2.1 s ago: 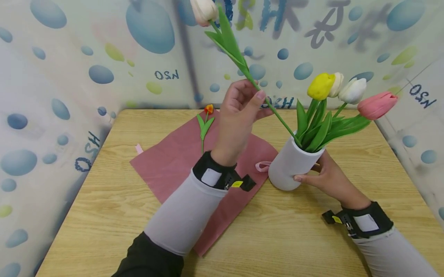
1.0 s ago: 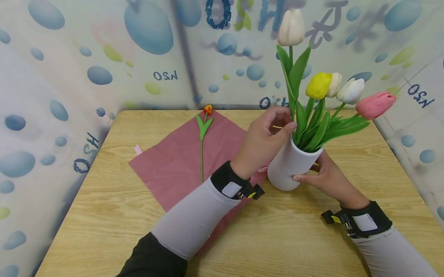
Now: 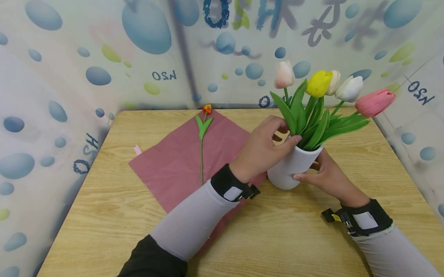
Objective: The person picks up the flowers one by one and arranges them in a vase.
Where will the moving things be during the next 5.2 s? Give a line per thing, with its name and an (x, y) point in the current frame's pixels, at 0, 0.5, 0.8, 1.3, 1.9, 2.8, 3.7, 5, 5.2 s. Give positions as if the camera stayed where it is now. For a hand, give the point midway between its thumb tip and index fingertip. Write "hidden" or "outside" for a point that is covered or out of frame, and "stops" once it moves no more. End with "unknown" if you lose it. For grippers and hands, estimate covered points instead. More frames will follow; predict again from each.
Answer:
orange-yellow tulip: (201, 136) (201, 136) (201, 136) (201, 136) (201, 136) (201, 136) (202, 135) (207, 104) (209, 102)
left hand: (292, 136) (293, 137) (291, 137) (255, 126) (207, 116) (197, 146) (197, 146) (206, 120) (208, 118)

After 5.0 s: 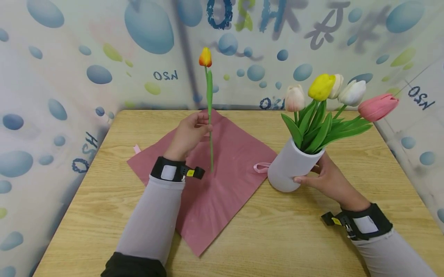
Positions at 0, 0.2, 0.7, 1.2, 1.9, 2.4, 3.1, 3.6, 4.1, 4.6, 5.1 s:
orange-yellow tulip: (210, 105) (211, 103) (211, 99) (211, 98) (224, 91) (235, 87) (251, 94) (273, 109) (297, 112) (302, 127) (300, 132)
left hand: (207, 121) (210, 119) (212, 117) (215, 116) (232, 108) (246, 100) (263, 109) (280, 122) (295, 127) (298, 138) (299, 141)

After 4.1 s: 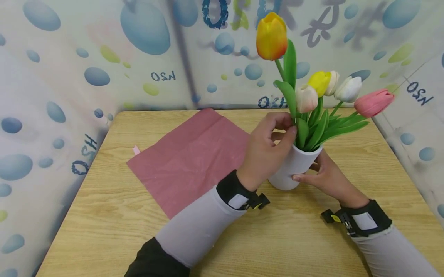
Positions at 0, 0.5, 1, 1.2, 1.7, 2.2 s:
orange-yellow tulip: (293, 110) (298, 125) (296, 130) (290, 131) (286, 130) hidden
left hand: (291, 125) (295, 136) (297, 139) (297, 135) (287, 129) unknown

